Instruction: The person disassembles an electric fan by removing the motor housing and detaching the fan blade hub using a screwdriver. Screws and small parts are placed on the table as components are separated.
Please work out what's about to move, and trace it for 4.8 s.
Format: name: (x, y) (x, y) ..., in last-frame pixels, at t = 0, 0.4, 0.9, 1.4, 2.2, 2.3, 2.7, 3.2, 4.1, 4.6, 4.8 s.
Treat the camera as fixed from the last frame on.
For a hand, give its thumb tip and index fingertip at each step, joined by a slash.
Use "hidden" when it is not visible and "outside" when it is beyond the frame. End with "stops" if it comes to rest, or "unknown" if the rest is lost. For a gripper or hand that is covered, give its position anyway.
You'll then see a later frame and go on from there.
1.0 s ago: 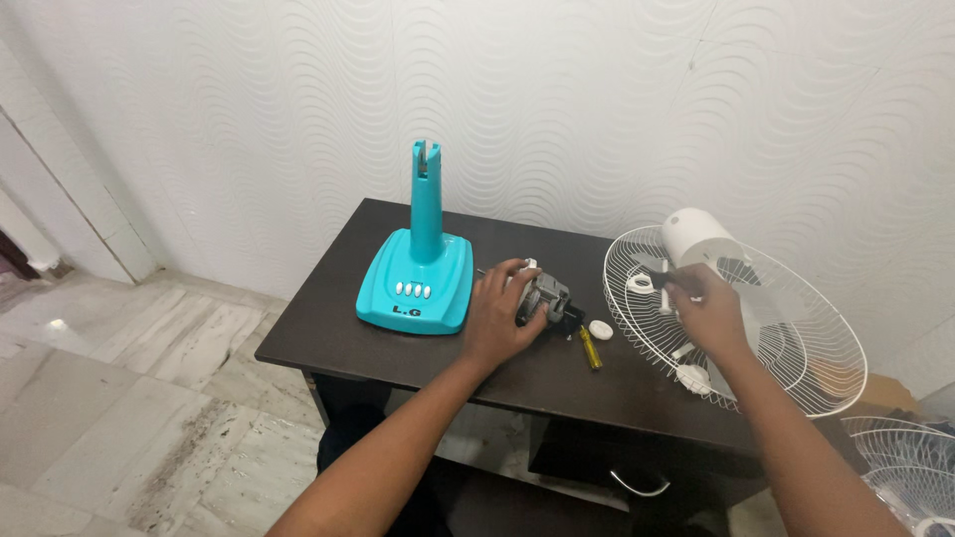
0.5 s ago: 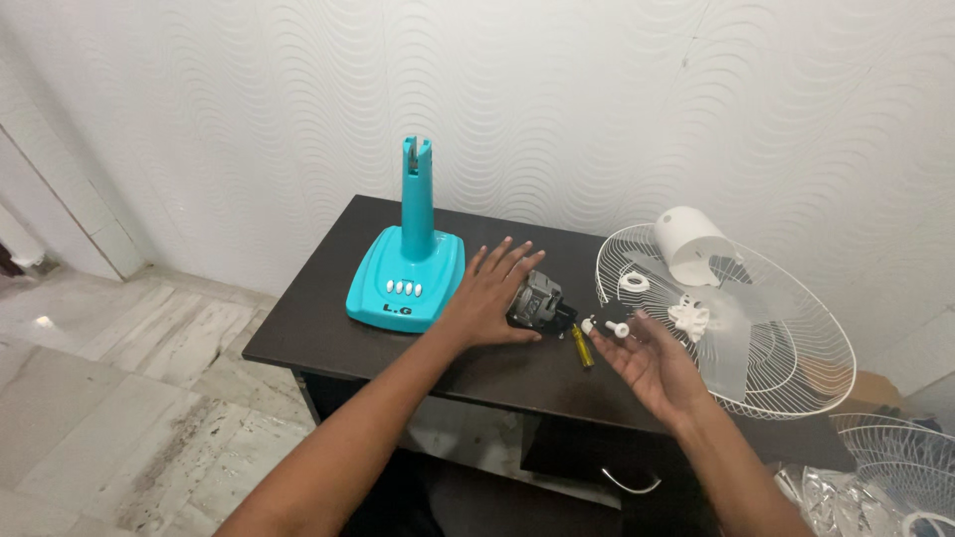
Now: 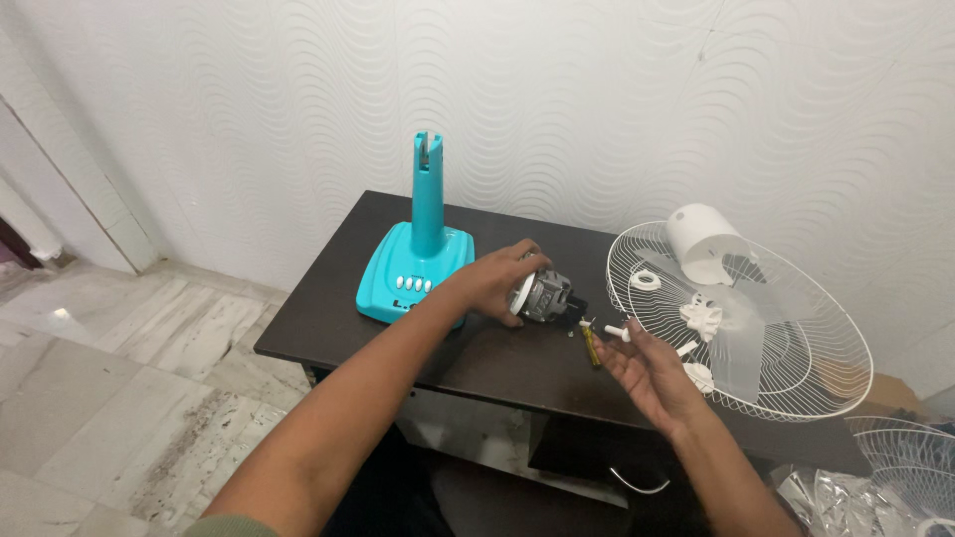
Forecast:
grey metal fan motor: (545, 297) (540, 293) (538, 293) (537, 283) (535, 280) (536, 281) (534, 276) stops
white plastic oscillation pin knob: (616, 331) (611, 322) (609, 322) (606, 309) (595, 290) (592, 288) (610, 282) (597, 275) (585, 281) (577, 287) (578, 287)
left hand: (516, 325)/(552, 266) (526, 303)/(539, 255) (514, 327)/(530, 253) (514, 316)/(523, 248) (514, 313)/(520, 250) stops
right hand: (633, 322)/(616, 333) (628, 312)/(615, 325) (624, 309)/(606, 323) (620, 299)/(605, 287) (603, 277)/(590, 271) (600, 273)/(589, 270) (584, 281)/(584, 255) (574, 282)/(571, 262) (564, 288)/(565, 261) (563, 307)/(570, 265) (566, 305)/(563, 264)

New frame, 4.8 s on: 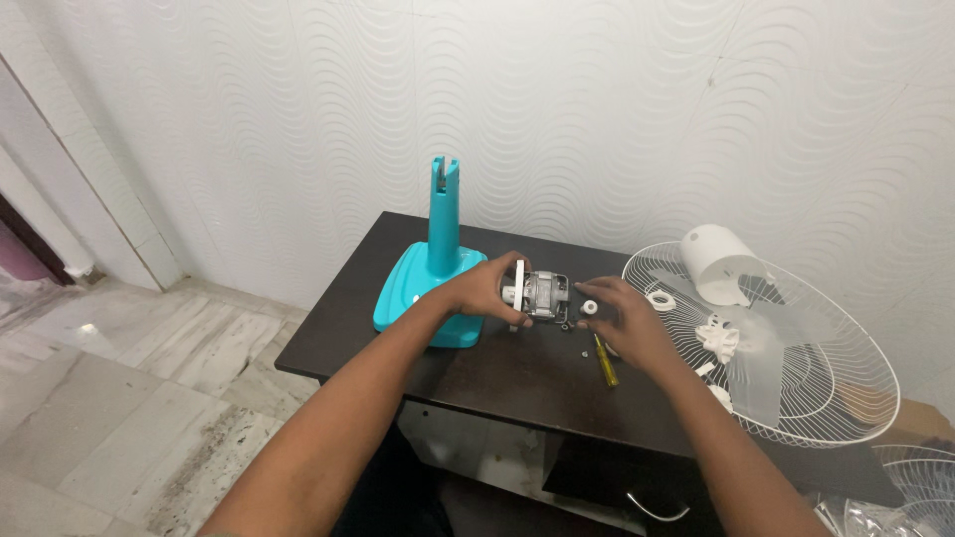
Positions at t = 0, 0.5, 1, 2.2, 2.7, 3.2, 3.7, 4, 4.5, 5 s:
grey metal fan motor: (543, 294) (537, 295) (533, 314) (540, 327) stops
white plastic oscillation pin knob: (589, 307) (578, 277) (572, 291) hidden hidden hidden hidden hidden hidden hidden
small white plastic disc: (613, 348) (613, 348) (613, 348) (613, 348) (613, 348) (605, 329) (596, 310) (583, 316) (577, 313) (576, 312)
left hand: (523, 327)/(528, 272) (519, 293)/(518, 276) (512, 258)/(516, 329) (530, 358)/(518, 297) (525, 347)/(509, 294) stops
right hand: (578, 325)/(575, 284) (587, 316)/(582, 280) (587, 309)/(568, 317) (582, 311)/(569, 336) (612, 328)/(612, 323) (614, 354)/(608, 345) (606, 317)/(601, 303) (576, 330)/(584, 307) (576, 326)/(578, 300) (582, 326)/(573, 301)

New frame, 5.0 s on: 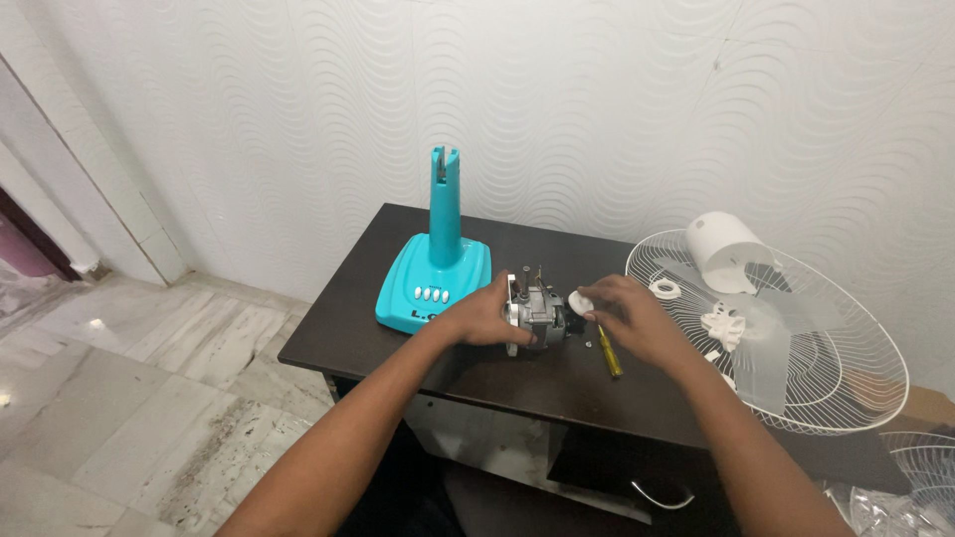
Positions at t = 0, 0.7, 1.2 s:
right hand: (586, 317)/(578, 292) (586, 325)/(582, 310) (595, 353)/(601, 343)

